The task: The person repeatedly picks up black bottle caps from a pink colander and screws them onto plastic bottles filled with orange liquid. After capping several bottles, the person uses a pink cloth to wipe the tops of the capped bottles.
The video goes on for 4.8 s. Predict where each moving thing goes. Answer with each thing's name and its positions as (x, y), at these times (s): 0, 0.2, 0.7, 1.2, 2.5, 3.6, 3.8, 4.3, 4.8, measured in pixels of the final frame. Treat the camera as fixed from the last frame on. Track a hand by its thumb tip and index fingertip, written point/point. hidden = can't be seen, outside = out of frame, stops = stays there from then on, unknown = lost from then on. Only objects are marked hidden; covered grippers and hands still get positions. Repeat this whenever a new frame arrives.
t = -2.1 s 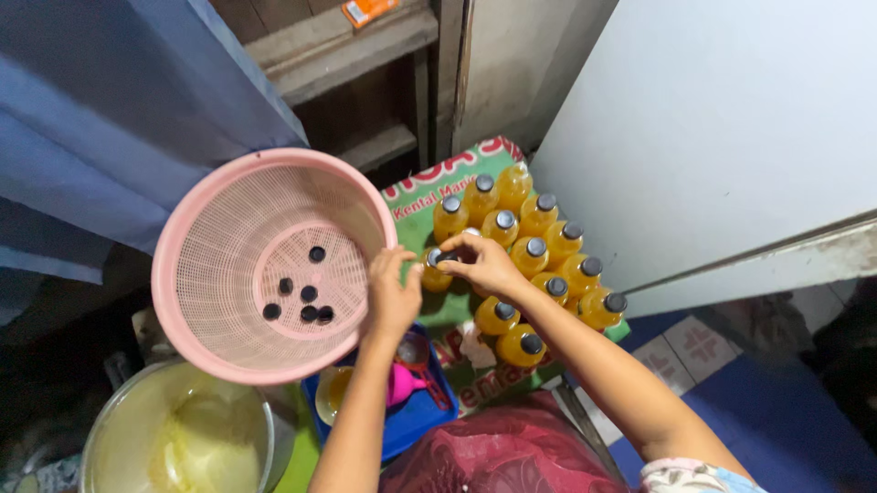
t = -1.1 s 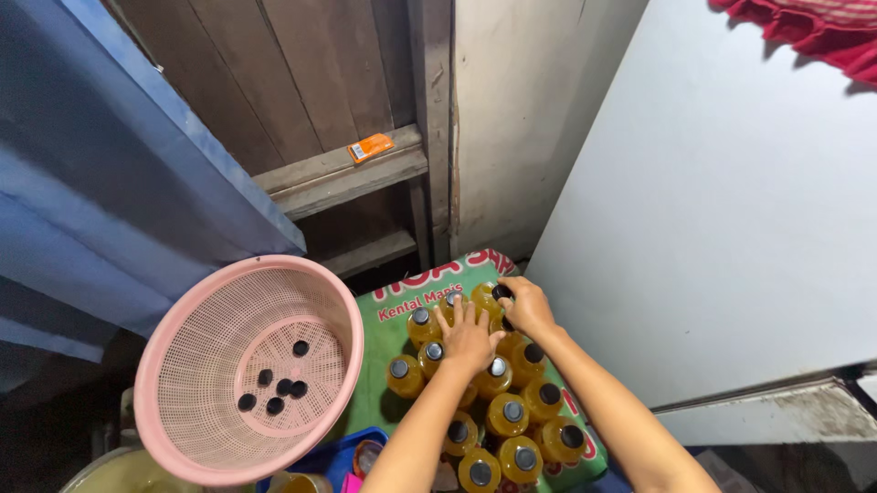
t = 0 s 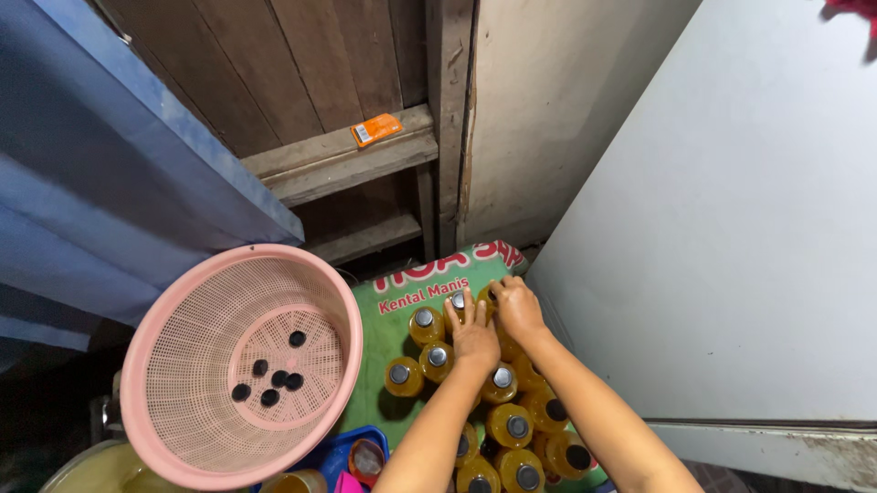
metal pot: (96, 474) (96, 474) (96, 474) (96, 474) (96, 474) outside outside outside outside
left hand: (488, 335)/(488, 314) (493, 336)/(490, 310) (492, 339)/(493, 304) (494, 347)/(490, 328) outside outside outside outside outside
right hand: (500, 303)/(494, 287) (486, 300)/(504, 294) (497, 304)/(500, 289) (499, 314)/(509, 285) outside outside/(213, 488) outside outside outside

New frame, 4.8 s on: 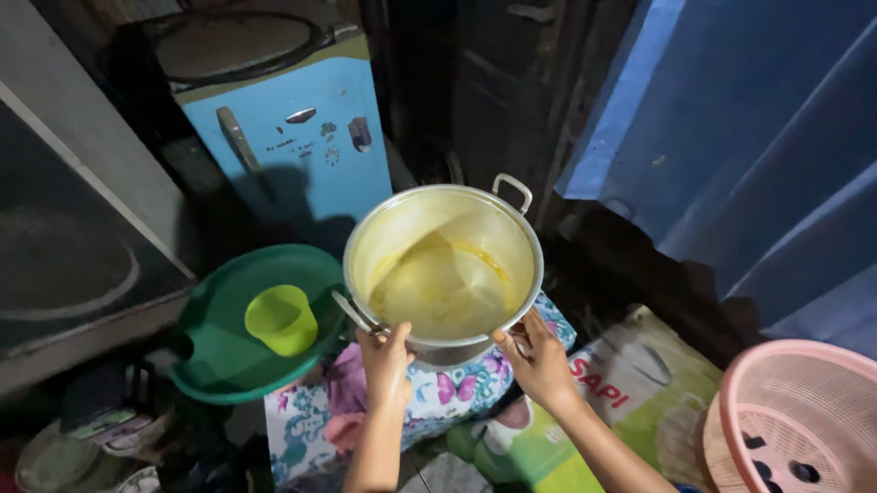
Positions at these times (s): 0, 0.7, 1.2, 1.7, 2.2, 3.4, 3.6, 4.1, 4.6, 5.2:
metal pot: (443, 271) (425, 274) (407, 252) (444, 272) stops
pink colander: (806, 422) (806, 422) (806, 422) (806, 422) (806, 422) (806, 422) (806, 422) (828, 429) (724, 346) (762, 355)
blue tray with utensils: outside outside outside outside outside (574, 421) (571, 418) (609, 432) stops
left hand: (406, 325)/(382, 318) (382, 314)/(363, 312) (384, 302)/(332, 270) (582, 487)/(585, 476) outside (503, 411)/(488, 389) (507, 406)/(491, 383) (507, 379)/(501, 365) (554, 363)/(552, 345) (685, 465)/(700, 456)
right hand: (495, 333)/(505, 311) (466, 326)/(484, 299) (483, 372)/(503, 338) outside outside outside/(594, 482) outside outside (678, 432)/(677, 435) outside

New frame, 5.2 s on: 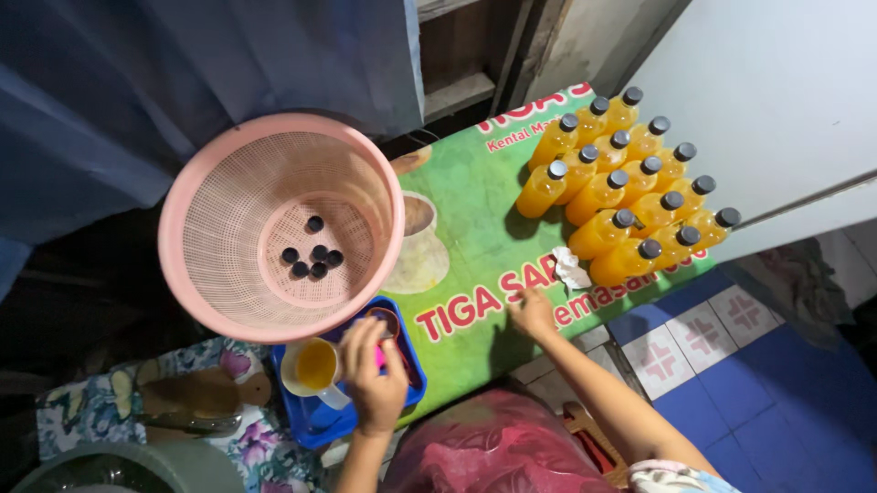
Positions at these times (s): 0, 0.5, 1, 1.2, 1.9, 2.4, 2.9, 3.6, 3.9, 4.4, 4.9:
crumpled white tissue: (569, 268) (556, 272) (522, 285) (527, 283) (531, 261) (533, 288) (463, 254) stops
left hand: (384, 342)/(379, 325) (481, 343)/(478, 334) (505, 281)/(510, 276) (512, 281)/(505, 287) (518, 276)/(515, 268) (516, 280)/(512, 283) (500, 296)/(475, 273) (434, 394)/(384, 387) outside outside outside
right hand: (507, 303)/(516, 292) (545, 280)/(543, 264) (519, 288)/(511, 286) (524, 286)/(521, 284) (525, 269)/(530, 269) (525, 277)/(516, 271) (521, 266)/(513, 246) (438, 388)/(402, 349) (384, 480)/(332, 458) outside outside

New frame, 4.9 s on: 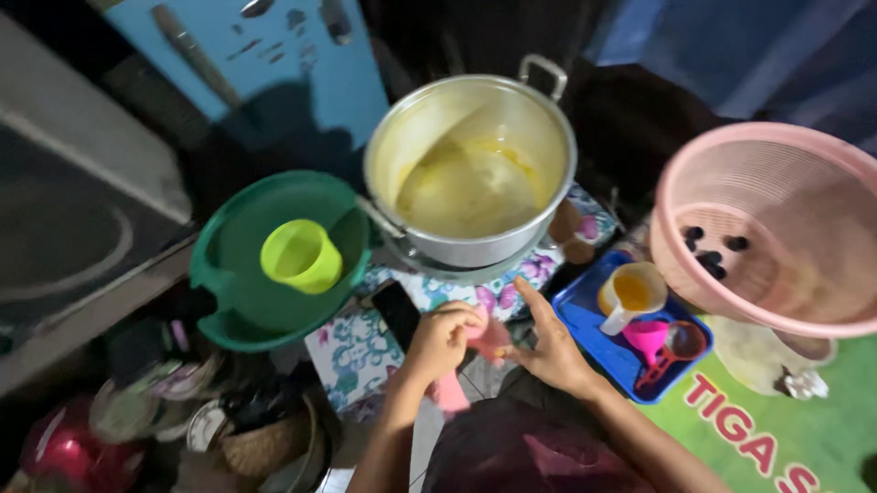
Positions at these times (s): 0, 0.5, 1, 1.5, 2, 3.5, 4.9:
pink cloth: (469, 353) (606, 354) (750, 456) outside outside outside outside
left hand: (460, 326)/(477, 322) (563, 371)/(544, 363) (723, 447)/(728, 452) outside outside outside outside
right hand: (502, 349)/(520, 285) (632, 343)/(630, 338) (751, 450)/(704, 416) outside outside outside outside

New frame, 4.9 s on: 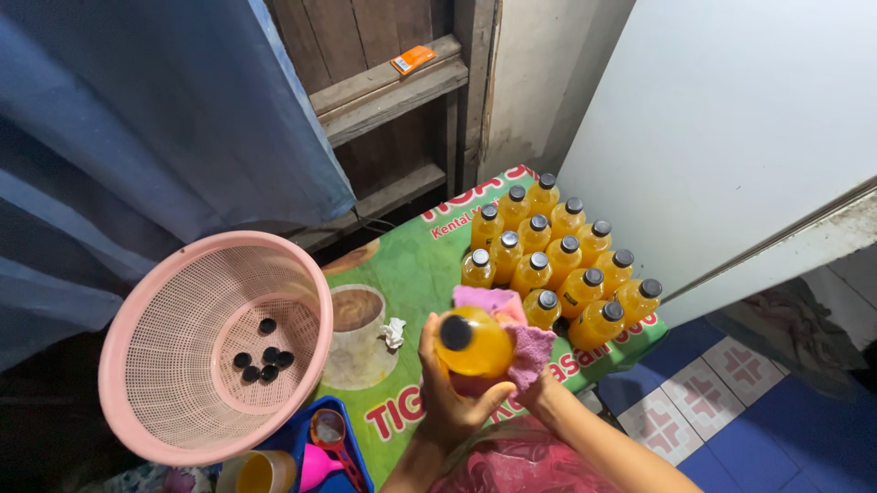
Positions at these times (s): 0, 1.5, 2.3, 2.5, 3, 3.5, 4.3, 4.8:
pink cloth: (518, 336) (512, 392) (499, 343) (510, 407) (512, 353) (482, 342) (506, 312) (515, 295)
bottle of orange liquid: (473, 345) (477, 372) (470, 349) (483, 355) (484, 360) (469, 360) (494, 314) (496, 310)
left hand: (511, 389)/(438, 319) (504, 389)/(462, 325) (487, 359)/(445, 314) (493, 370)/(452, 317) (496, 375)/(462, 325) (496, 383)/(455, 333) (473, 369)/(446, 333) (481, 363)/(459, 339)
right hand: (478, 358)/(476, 334) (476, 346)/(464, 353) (506, 337)/(491, 321) (497, 335)/(480, 344) (497, 342)/(494, 337) (465, 372)/(468, 327) (499, 314)/(507, 288) (504, 306)/(523, 275)

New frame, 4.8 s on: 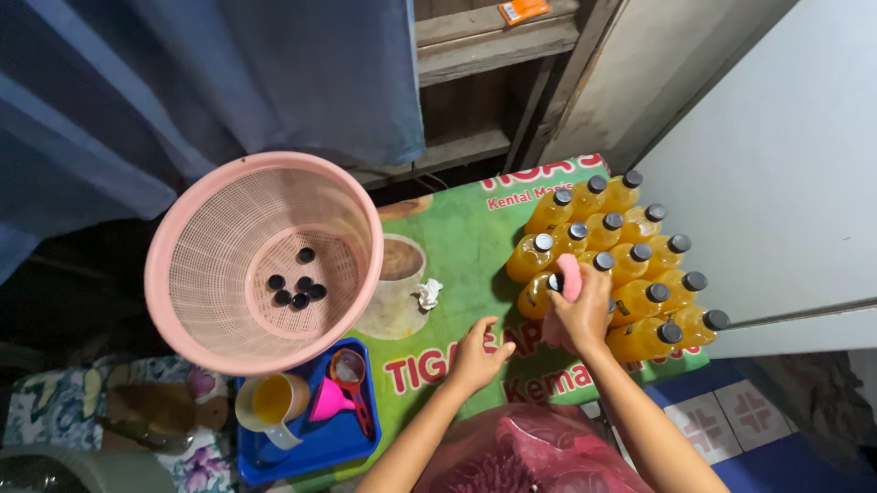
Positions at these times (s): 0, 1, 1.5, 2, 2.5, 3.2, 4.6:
pink cloth: (566, 285) (511, 341) (539, 343) (577, 379) (581, 397) (595, 391) (580, 383)
left hand: (516, 344)/(496, 315) (513, 328)/(519, 334) (557, 340)/(570, 341) (550, 350)/(564, 357) (577, 383)/(564, 384) (580, 367)/(592, 358) (616, 388)/(602, 365)
right hand: (551, 293)/(580, 267) (544, 329)/(517, 324) (565, 350)/(554, 328) (588, 401)/(563, 374) (593, 401)/(580, 382) (601, 373)/(587, 359) (599, 445)/(577, 410)

